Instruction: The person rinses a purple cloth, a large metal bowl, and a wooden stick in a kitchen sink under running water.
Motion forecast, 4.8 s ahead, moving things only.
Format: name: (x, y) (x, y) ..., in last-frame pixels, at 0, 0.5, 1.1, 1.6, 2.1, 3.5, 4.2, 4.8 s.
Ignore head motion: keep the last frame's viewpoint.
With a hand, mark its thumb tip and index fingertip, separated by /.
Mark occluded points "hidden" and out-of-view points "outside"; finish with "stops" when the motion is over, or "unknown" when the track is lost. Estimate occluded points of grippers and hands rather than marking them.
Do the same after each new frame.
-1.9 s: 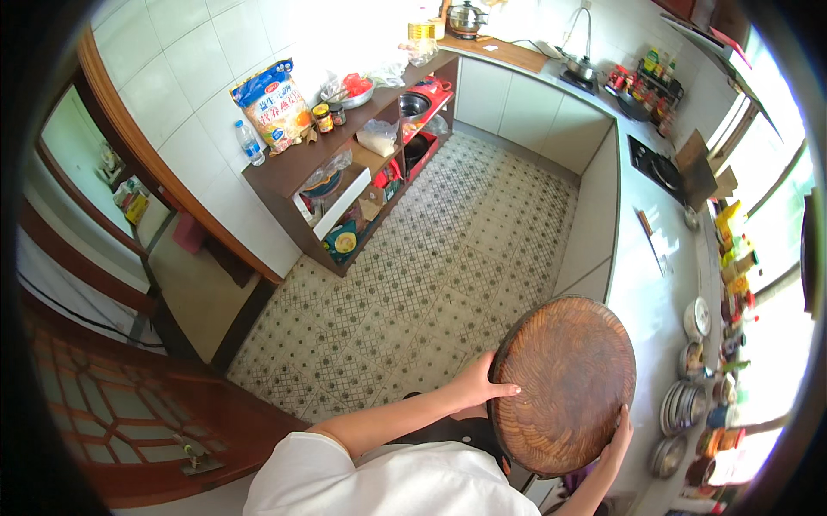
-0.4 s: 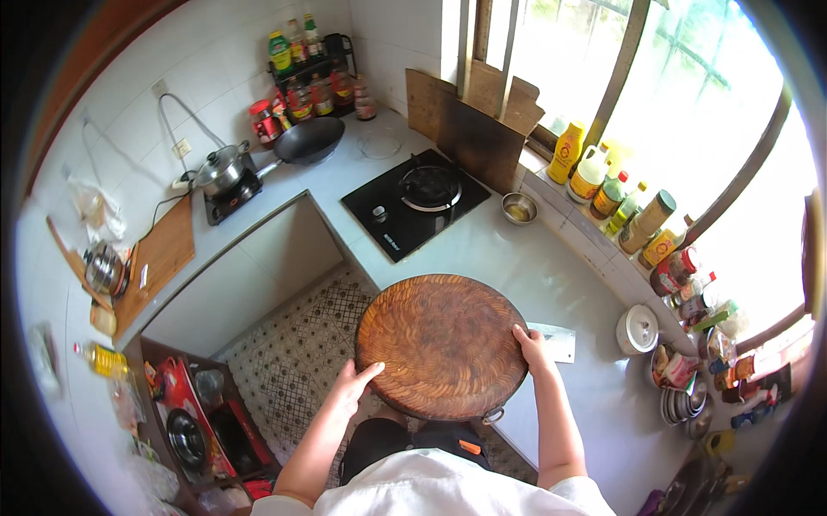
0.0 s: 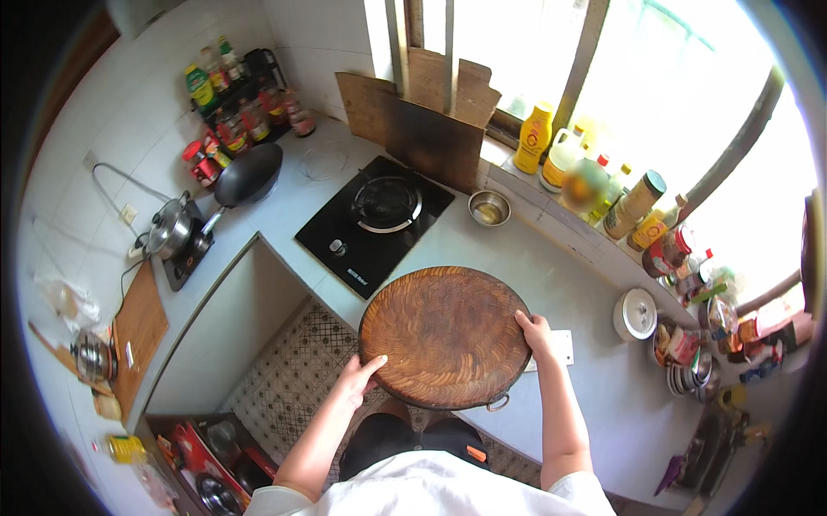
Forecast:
round wooden chopping board: (445, 337) (446, 322) (451, 314) (461, 309) (474, 314) (460, 310) (478, 324) (479, 318)
cleaver with wooden handle: (556, 348) (556, 348) (556, 348) (542, 351) (561, 368) (616, 439) (623, 407) (603, 375)
left hand: (383, 360)/(374, 355) (383, 337)/(380, 335) (392, 332)/(394, 331) (397, 326)/(398, 325) (407, 326)/(408, 325) (387, 309)/(386, 317) (419, 347)/(413, 354) (402, 355)/(402, 360)
right hand: (516, 313)/(520, 321) (518, 310)/(522, 319) (517, 312)/(516, 321) (512, 364)/(519, 380) (531, 385)/(540, 393) (570, 453)/(578, 456) (578, 435)/(587, 433) (561, 416)/(572, 408)

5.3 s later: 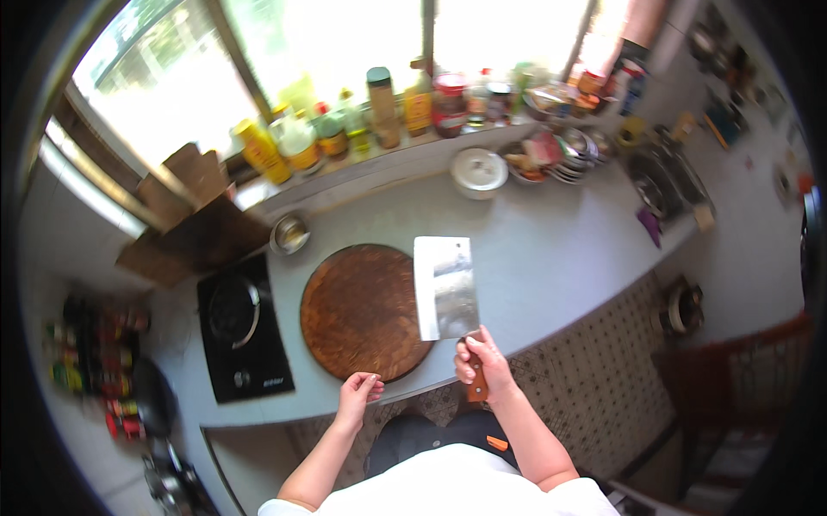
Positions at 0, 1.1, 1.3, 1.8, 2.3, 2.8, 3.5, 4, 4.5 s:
cleaver with wooden handle: (448, 301) (684, 268) (677, 226) (676, 212) (682, 204) (671, 182) (661, 179) (660, 188) (646, 186)
left hand: (373, 375)/(377, 378) (676, 306)/(671, 306) (678, 265)/(671, 265) (684, 241)/(679, 241) (693, 226)/(689, 228) (684, 203)/(681, 205) (676, 197)/(673, 199) (675, 204)/(672, 208) (668, 202)/(664, 205)
right hand: (474, 340)/(473, 335) (683, 300)/(675, 294) (702, 279)/(696, 275) (709, 246)/(705, 246) (694, 214)/(689, 214) (675, 170)/(674, 158) (664, 166)/(661, 168) (643, 162)/(645, 165) (656, 199)/(652, 204)

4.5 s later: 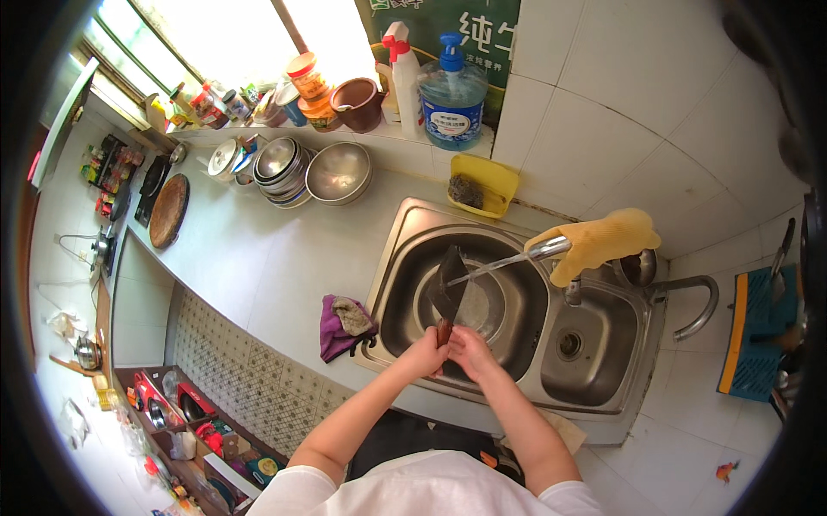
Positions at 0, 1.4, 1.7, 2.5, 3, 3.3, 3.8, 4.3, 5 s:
cleaver with wooden handle: (448, 292) (449, 286) (451, 286) (448, 314) (457, 345) (465, 348) (457, 362) (278, 291) (159, 212)
left hand: (448, 346)/(443, 343) (462, 315)/(467, 319) (453, 308)/(455, 303) (435, 349)/(447, 325) (467, 364)/(469, 331) (469, 373)/(468, 361) (303, 417)/(296, 407) (315, 473)/(317, 476) (255, 432)/(259, 435)
right hand: (458, 325)/(453, 326) (457, 336)/(464, 321) (470, 337)/(475, 322) (580, 299)/(577, 284) (474, 348)/(460, 350) (481, 334)/(470, 345) (471, 327)/(467, 334) (313, 281)/(314, 288) (190, 220)/(190, 213)

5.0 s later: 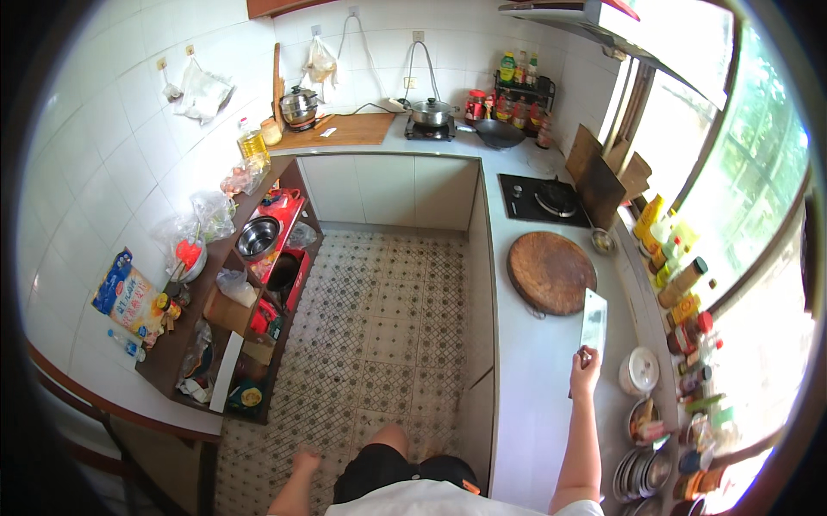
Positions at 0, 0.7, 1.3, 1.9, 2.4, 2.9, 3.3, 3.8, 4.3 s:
cleaver with wooden handle: (593, 326) (565, 261) (563, 256) (551, 254) stops
left hand: (317, 458)/(313, 457) (315, 371)/(316, 376) (336, 399)/(330, 401) (333, 400)/(329, 406) (292, 390)/(295, 396) (294, 286)/(296, 288) (291, 274)/(292, 278) (279, 248)/(284, 248) (298, 263)/(300, 268)
right hand: (576, 359)/(583, 352) (556, 282)/(560, 276) (551, 276)/(558, 273) (498, 245)/(499, 237) (428, 247)/(431, 242) (413, 220)/(415, 218) (363, 158)/(364, 157) (333, 136)/(334, 136) (316, 138)/(315, 133)

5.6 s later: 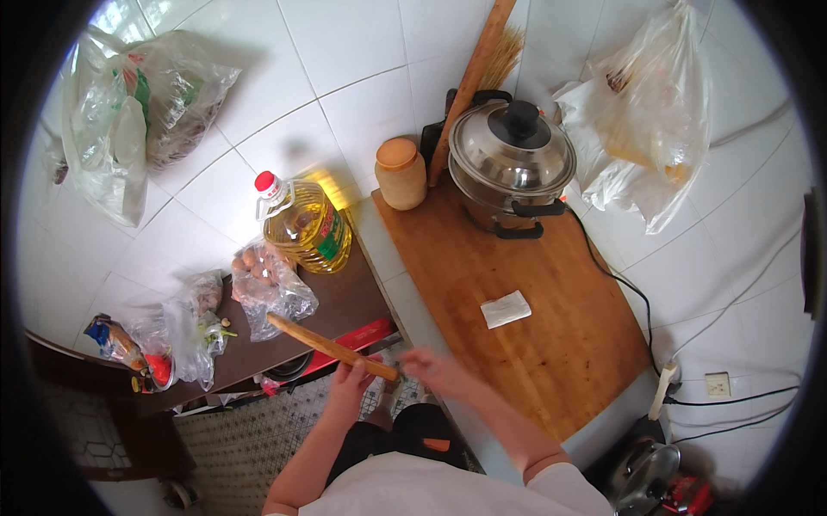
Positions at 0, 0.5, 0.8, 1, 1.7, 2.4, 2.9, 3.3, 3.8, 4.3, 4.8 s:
short wooden rolling pin: (332, 347) (285, 402) (276, 423) (265, 450) (217, 477) outside outside outside outside outside outside
folded white tissue: (505, 310) (487, 290) (352, 366) (290, 369) (205, 352) hidden hidden hidden hidden hidden hidden
left hand: (361, 363)/(365, 354) (295, 412)/(304, 410) (285, 433)/(291, 433) (273, 462)/(280, 464) (216, 509)/(218, 501) outside outside outside outside outside outside
right hand: (408, 368)/(407, 355) (494, 304)/(498, 297) (371, 367)/(373, 356) (307, 363)/(313, 357) (225, 430)/(221, 422) (175, 472)/(174, 470) (166, 488)/(167, 487) (168, 513)/(169, 512) outside unknown

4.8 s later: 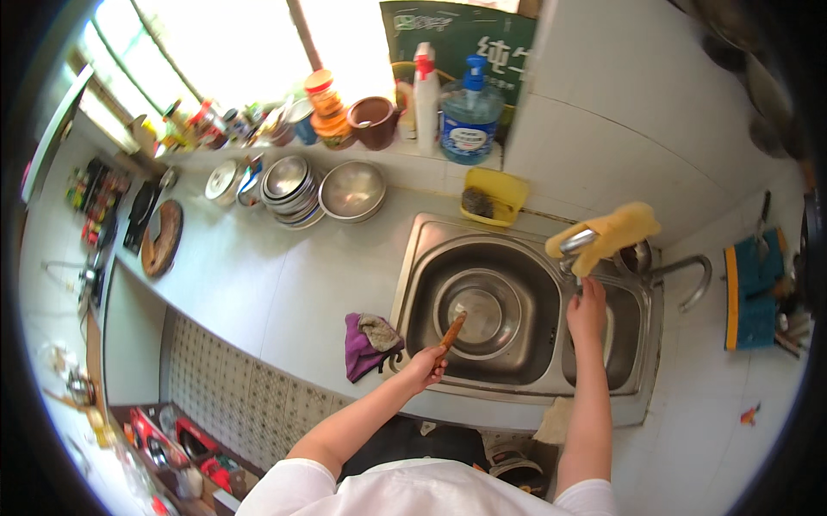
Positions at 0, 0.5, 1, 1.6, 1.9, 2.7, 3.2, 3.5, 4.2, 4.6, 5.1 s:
short wooden rolling pin: (448, 339) (447, 335) (440, 332) (449, 318) (448, 318) (451, 326) (448, 325) (445, 322) (446, 332) (451, 320) (460, 318)
grey dishcloth: (377, 332) (377, 332) (495, 346) (484, 303) (471, 305) (464, 299) (468, 307) (460, 315) (457, 308) (472, 318) (458, 308)
left hand: (442, 348)/(441, 354) (440, 356)/(443, 363) (438, 348)/(439, 346) (440, 337)/(441, 334) (440, 337)/(440, 333) (445, 347)/(439, 334) (441, 345)/(441, 346) (432, 336)/(438, 333) (433, 339)/(440, 341) (438, 331)/(446, 332) (430, 320)/(453, 319)
right hand: (575, 299)/(584, 278) (388, 328)/(397, 321) (500, 342)/(507, 333) (479, 317)/(480, 305) (476, 315)/(476, 301) (455, 310)/(456, 309) (473, 305)/(475, 296) (456, 322)/(458, 314) (455, 321)/(450, 312) (467, 322)/(469, 311) (450, 325)/(447, 311)

